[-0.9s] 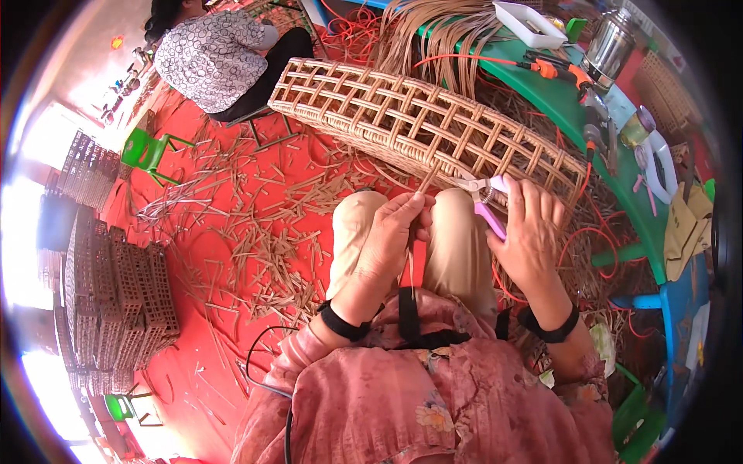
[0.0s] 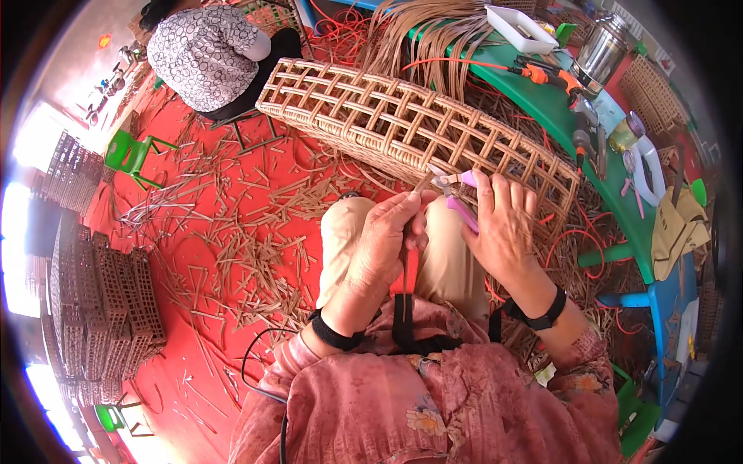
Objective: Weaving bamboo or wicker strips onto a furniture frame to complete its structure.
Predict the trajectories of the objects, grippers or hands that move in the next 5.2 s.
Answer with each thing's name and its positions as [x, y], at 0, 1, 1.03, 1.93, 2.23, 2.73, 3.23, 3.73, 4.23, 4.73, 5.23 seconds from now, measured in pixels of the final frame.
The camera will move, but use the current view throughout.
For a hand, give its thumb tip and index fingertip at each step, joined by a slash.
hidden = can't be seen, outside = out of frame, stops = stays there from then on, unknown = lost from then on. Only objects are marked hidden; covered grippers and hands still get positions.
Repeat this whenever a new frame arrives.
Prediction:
woven wicker basket frame: [418, 125] [420, 133] [425, 132] [428, 150] [430, 148] [431, 142] [425, 136] [412, 131] [414, 128] [419, 130] [421, 134]
pink-handled cutters: [456, 190] [573, 212] [583, 213] [599, 173] [609, 184] [624, 182] stops
short wicker strip: [410, 220] hidden hidden hidden [404, 260] [404, 260] [404, 260] hidden hidden hidden hidden
left hand: [413, 193]/[432, 198] [366, 183]/[367, 146] [385, 187]/[389, 148] [412, 183]/[426, 165] [416, 190]/[433, 175] [421, 186]/[436, 164] [399, 168]/[409, 146] [407, 169]/[418, 147] [367, 153]/[374, 126] [378, 165]/[390, 142] [332, 148]/[340, 127]
right hand: [471, 224]/[481, 170] [563, 221]/[593, 183] [572, 223]/[602, 189] [595, 183]/[614, 177] [605, 191]/[621, 187] [617, 175]/[630, 173] [502, 203]/[507, 185] [449, 180]/[446, 163] [449, 184]/[451, 168] [468, 193]/[472, 183] [506, 206]/[512, 192]

